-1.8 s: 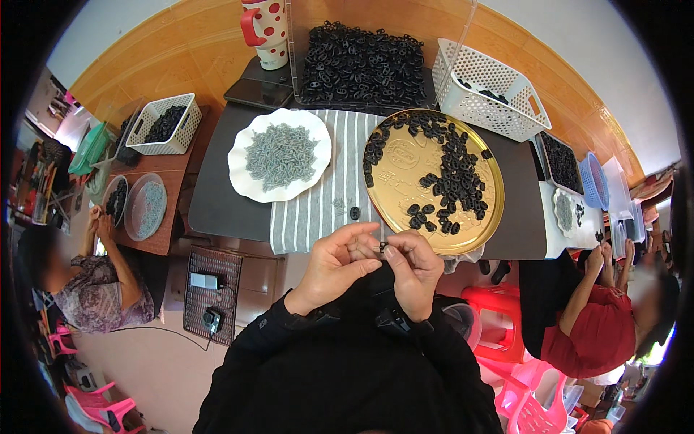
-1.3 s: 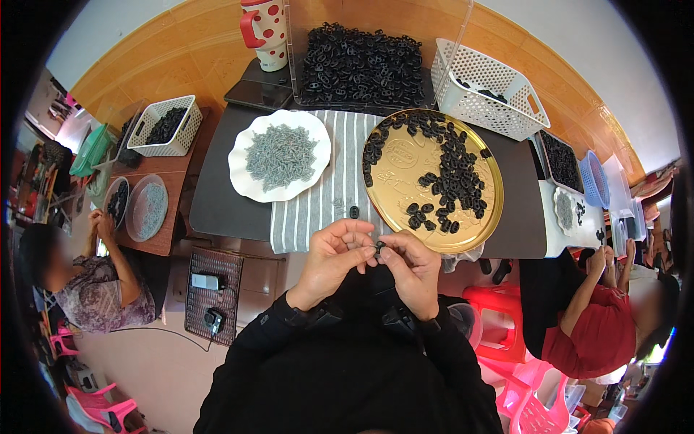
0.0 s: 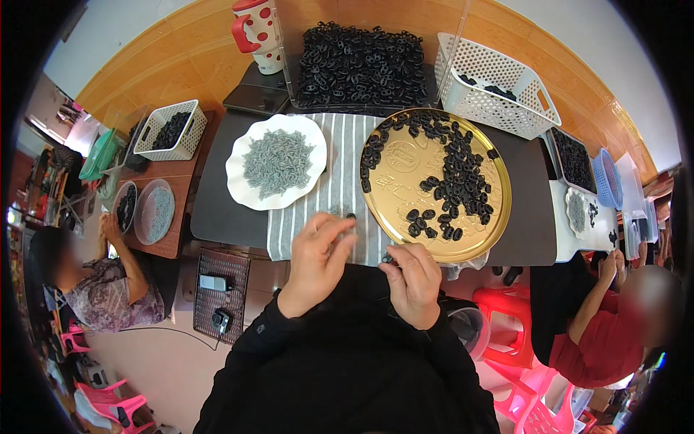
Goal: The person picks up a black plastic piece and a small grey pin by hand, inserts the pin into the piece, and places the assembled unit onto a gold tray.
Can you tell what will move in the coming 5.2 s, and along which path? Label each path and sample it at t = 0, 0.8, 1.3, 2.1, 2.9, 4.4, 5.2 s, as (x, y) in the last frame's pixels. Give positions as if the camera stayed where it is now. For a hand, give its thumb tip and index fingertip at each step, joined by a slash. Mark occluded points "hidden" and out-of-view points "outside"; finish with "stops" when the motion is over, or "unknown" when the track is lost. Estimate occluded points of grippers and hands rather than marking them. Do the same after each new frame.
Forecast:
black oval plastic shell: (350, 217) (361, 221) (364, 224) (367, 238) (373, 245) (379, 255) (374, 261)
left hand: (357, 244)/(358, 229) (352, 226)/(357, 217) (360, 227)/(365, 217) (357, 236)/(363, 229) (367, 251)/(373, 239) (379, 273)/(383, 251) (375, 274)/(375, 256)

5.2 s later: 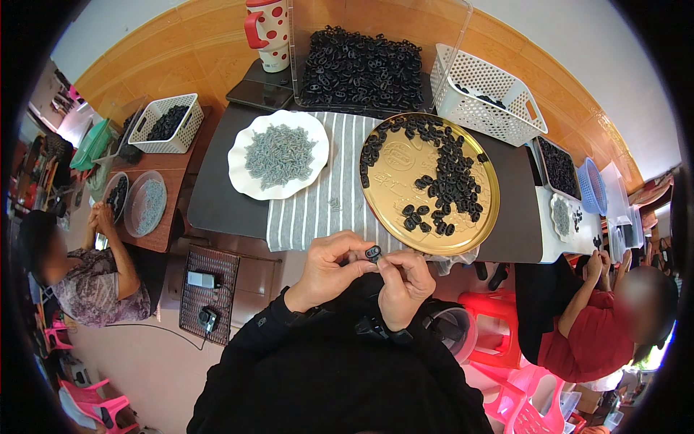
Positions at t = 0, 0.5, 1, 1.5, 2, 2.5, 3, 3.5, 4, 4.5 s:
small black plastic insert: (373, 253) (375, 255) (375, 262) (374, 265) (375, 271) (375, 261) hidden hidden hidden hidden
black oval plastic shell: (373, 252) (375, 255) (375, 262) (374, 265) (375, 271) (375, 261) hidden hidden hidden hidden
left hand: (373, 265)/(374, 248) (374, 266)/(376, 249) (373, 270)/(376, 255) (372, 272)/(380, 257) (371, 276)/(378, 262) (370, 270)/(378, 251) (351, 257)/(355, 234) (340, 280)/(351, 261) (369, 369)/(410, 353) (338, 254)/(344, 244)
right hand: (383, 259)/(389, 259) (383, 260)/(390, 262) (382, 266)/(388, 268) (379, 270)/(385, 259) (375, 278)/(379, 261) (380, 269)/(384, 252) (467, 155)/(464, 151) (419, 192)/(419, 186) (436, 180)/(433, 172) (421, 197)/(419, 190)

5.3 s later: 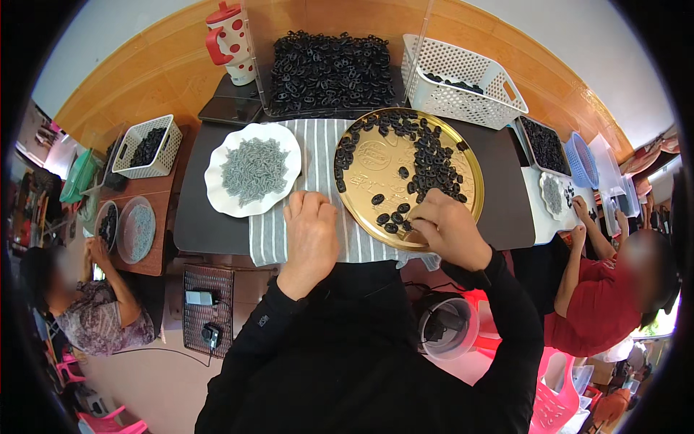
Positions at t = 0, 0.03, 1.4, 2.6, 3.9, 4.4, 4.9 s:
small grey pin: hidden hidden (357, 249) (422, 254) hidden hidden (374, 248)
small black plastic insert: hidden hidden hidden (410, 218) hidden (372, 240) (373, 245)
left hand: (332, 218)/(335, 212) (331, 218)/(335, 212) (345, 237)/(343, 239) (398, 225)/(400, 221) unknown
right hand: (423, 221)/(419, 218) (422, 224)/(418, 220) (365, 250)/(366, 248) (422, 256)/(426, 255) unknown

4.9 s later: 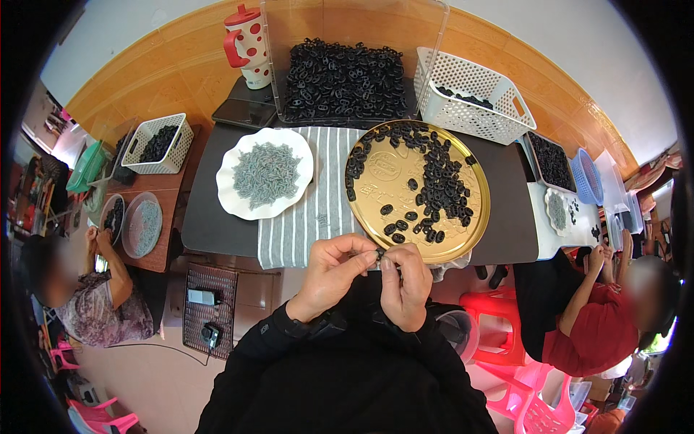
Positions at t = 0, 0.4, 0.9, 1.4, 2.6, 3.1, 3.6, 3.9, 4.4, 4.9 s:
small grey pin: (381, 257) (380, 260) (382, 271) (385, 261) hidden hidden hidden hidden hidden hidden
small black plastic insert: (380, 254) (380, 257) (381, 271) (385, 260) (402, 257) (415, 254) (418, 236) (418, 228) (414, 225) (413, 224)
black oval plastic shell: (389, 229) (389, 229) (389, 229) (389, 229) (386, 231) (386, 211) (397, 229) stops
left hand: (373, 254)/(378, 251) (373, 257)/(378, 257) (373, 264)/(381, 268) (381, 267)/(384, 264) (376, 231)/(384, 220) (379, 219)/(385, 207) (390, 232)/(398, 217) (394, 239)/(401, 223) stops
right hand: (387, 258)/(389, 256) (386, 262)/(388, 261) (388, 268)/(383, 261) (391, 263)/(392, 260) (408, 257)/(409, 249) (419, 255)/(424, 248) (413, 245)/(424, 233) (407, 241)/(425, 222) (404, 243)/(423, 220) (401, 243)/(423, 217)

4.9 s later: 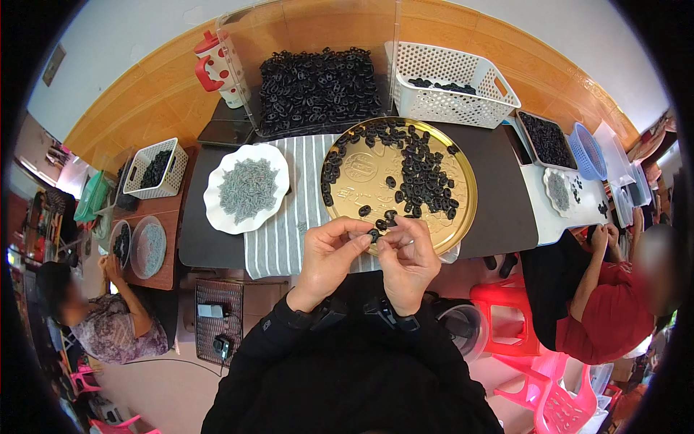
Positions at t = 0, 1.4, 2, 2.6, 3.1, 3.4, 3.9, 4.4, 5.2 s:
small black plastic insert: (390, 224) (410, 243) (369, 248) (357, 244) (355, 248) (349, 254) stops
black oval plastic shell: (364, 210) (363, 215) (359, 253) (344, 247) (339, 245) (340, 249) (337, 249) (341, 250) (346, 249)
left hand: (368, 239)/(373, 226) (360, 221)/(366, 211) (353, 256)/(360, 247) (342, 253)/(346, 242) (334, 248)/(344, 239) (332, 248)/(339, 238) (330, 248)/(336, 241) (338, 259)/(345, 241) (339, 258)/(342, 241)
right hand: (380, 243)/(399, 215) (415, 249)/(416, 239) (373, 252)/(375, 241) (363, 249)/(364, 237) (362, 252)/(360, 240) (356, 257)/(352, 247) stops

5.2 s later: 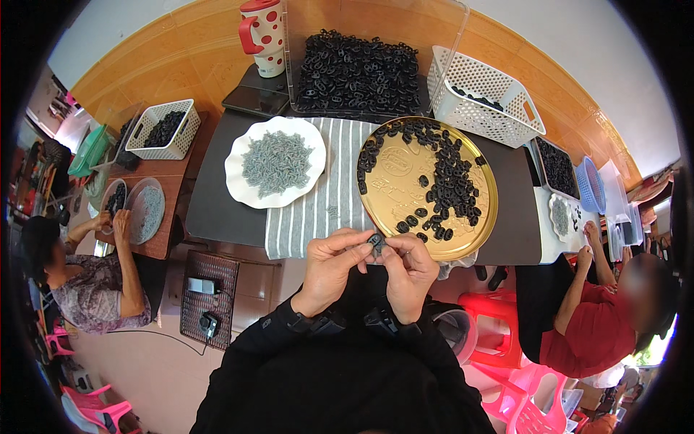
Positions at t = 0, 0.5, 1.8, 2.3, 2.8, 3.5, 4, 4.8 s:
small black plastic insert: (377, 245) (379, 247) (377, 258) (375, 255) (374, 257) stops
black oval plastic shell: (375, 240) (376, 243) (376, 257) (375, 255) (374, 257) stops
left hand: (367, 249)/(373, 232) (368, 252)/(375, 236) (374, 269)/(380, 247) (373, 267)/(377, 245) (372, 269)/(377, 247) (370, 273)/(378, 258) (372, 272)/(378, 254) (367, 271)/(376, 248)
right hand: (386, 248)/(386, 242) (384, 250)/(387, 245) (379, 266)/(381, 247) (378, 265)/(381, 244) (380, 265)/(381, 249) (377, 272)/(380, 260) (378, 269)/(381, 257) (380, 270)/(380, 253)

